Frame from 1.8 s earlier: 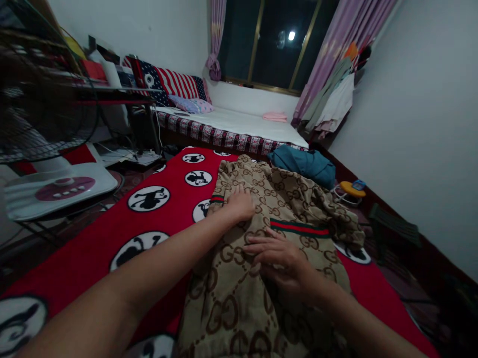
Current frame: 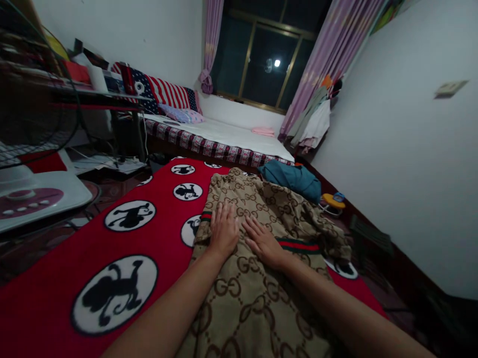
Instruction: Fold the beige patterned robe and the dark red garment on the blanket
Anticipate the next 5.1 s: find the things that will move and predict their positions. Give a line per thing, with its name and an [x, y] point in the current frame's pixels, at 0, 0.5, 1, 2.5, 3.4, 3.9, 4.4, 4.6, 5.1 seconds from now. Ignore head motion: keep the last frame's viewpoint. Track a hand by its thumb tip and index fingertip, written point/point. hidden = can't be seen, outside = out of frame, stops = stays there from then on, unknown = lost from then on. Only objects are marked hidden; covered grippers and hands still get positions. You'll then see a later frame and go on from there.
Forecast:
beige patterned robe: [261, 249] [268, 254] [270, 255] [270, 259] [253, 280] [260, 284] [255, 285] [251, 282] [241, 256]
left hand: [235, 219]/[234, 205] [242, 226]/[238, 213] [241, 219]/[246, 214] [249, 228]/[253, 228] [246, 232]/[259, 215] outside [237, 228]/[254, 223] [238, 197]/[247, 198] [226, 188]/[228, 191]
right hand: [245, 241]/[242, 224] [328, 232]/[335, 233] [349, 178]/[344, 181] [397, 159]/[381, 165] [335, 344]/[328, 306] outside/[335, 313] outside/[333, 307] outside/[320, 304] [289, 285]/[279, 289]

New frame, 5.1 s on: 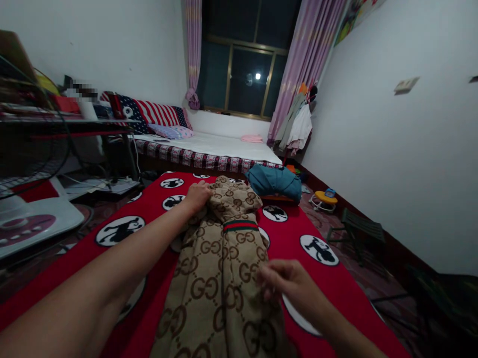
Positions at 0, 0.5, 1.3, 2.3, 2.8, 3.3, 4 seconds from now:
beige patterned robe: [224, 254] [224, 239] [223, 237] [219, 240] [223, 238] [217, 241] [221, 265]
left hand: [210, 194]/[212, 197] [199, 224]/[196, 226] [205, 201]/[206, 195] [232, 229]/[231, 230] [224, 198]/[221, 196] [226, 199]/[231, 193] [216, 221]/[219, 212]
right hand: [260, 269]/[255, 277] [255, 194]/[252, 191] [263, 194]/[262, 192] [242, 188]/[242, 181] [241, 200]/[240, 192] [240, 191]/[243, 184] [245, 230]/[240, 223]

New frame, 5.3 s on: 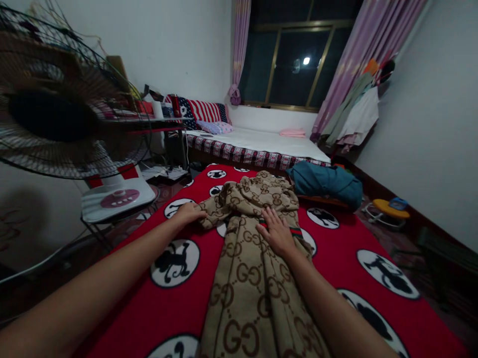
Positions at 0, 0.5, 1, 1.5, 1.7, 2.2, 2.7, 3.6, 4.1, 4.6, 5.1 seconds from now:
beige patterned robe: [252, 244] [255, 243] [272, 247] [273, 260] [269, 255] [269, 235] [265, 232] [266, 242] [265, 248] [262, 245] [261, 241]
left hand: [209, 212]/[203, 212] [168, 145]/[170, 150] [357, 353]/[369, 303] [287, 209]/[283, 191] [279, 220]/[274, 204] [276, 231]/[279, 221] [277, 235]/[283, 222] [272, 229]/[266, 210] [272, 229]/[264, 212] [250, 225]/[249, 211] [263, 203]/[261, 197]
right hand: [258, 226]/[262, 211] [256, 211]/[259, 201] [282, 229]/[273, 219] [289, 272]/[280, 252] [288, 276]/[280, 264] [289, 198]/[291, 188] unknown

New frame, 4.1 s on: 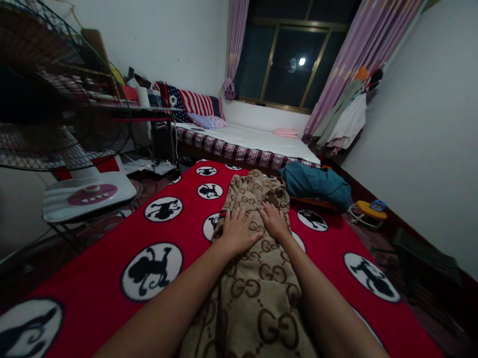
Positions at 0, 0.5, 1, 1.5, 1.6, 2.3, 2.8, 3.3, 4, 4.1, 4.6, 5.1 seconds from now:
beige patterned robe: [254, 251] [251, 247] [250, 243] [253, 241] [256, 243] [258, 236] [258, 236] [258, 244] [257, 269] [256, 269] [256, 268] [267, 199]
left hand: [262, 232]/[254, 213] [239, 227]/[239, 211] [253, 203]/[252, 197] unknown

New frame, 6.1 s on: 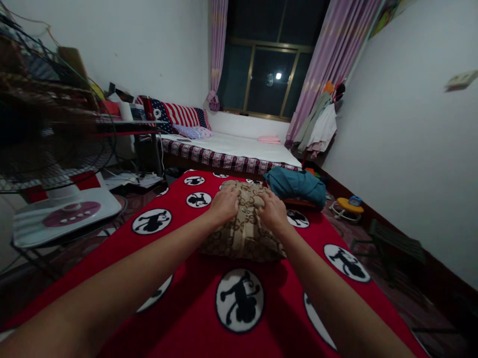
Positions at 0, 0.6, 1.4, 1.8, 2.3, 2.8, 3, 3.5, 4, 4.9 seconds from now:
beige patterned robe: [245, 219] [244, 224] [244, 220] [248, 211] [263, 206] [245, 217] [243, 218] [242, 216] [242, 218] [242, 221]
left hand: [235, 203]/[237, 194] [242, 200]/[236, 190] [221, 256]/[226, 234] [227, 219]/[234, 206] [245, 205]/[248, 191] [217, 227]/[223, 216] [227, 241]/[226, 227] [231, 237]/[232, 230] [242, 215]/[245, 205] [222, 206]/[221, 196]
right hand: [261, 207]/[258, 197] [248, 201]/[256, 195] [249, 253]/[247, 254] [240, 238]/[242, 239] [260, 218]/[259, 219] [272, 250]/[274, 260] [264, 246]/[263, 250] [250, 232]/[251, 240] [244, 212]/[243, 204] [265, 214]/[268, 202]

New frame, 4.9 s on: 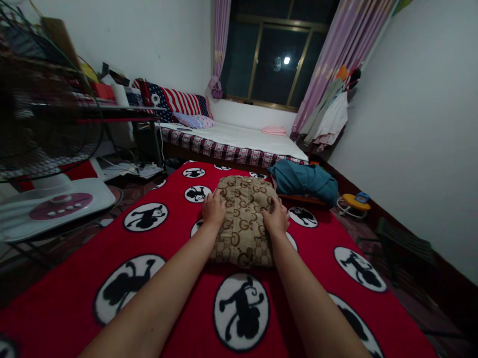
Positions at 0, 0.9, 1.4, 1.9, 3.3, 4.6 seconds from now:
left hand: [222, 201]/[221, 191] [237, 205]/[236, 194] [238, 205]/[237, 195] [237, 205]/[237, 195] [241, 210]/[237, 200] [259, 216]/[258, 207]
right hand: [269, 211]/[273, 198] [256, 206]/[256, 200] [256, 206]/[256, 200] [256, 206]/[256, 200] [284, 240]/[279, 234] [297, 238]/[292, 243]

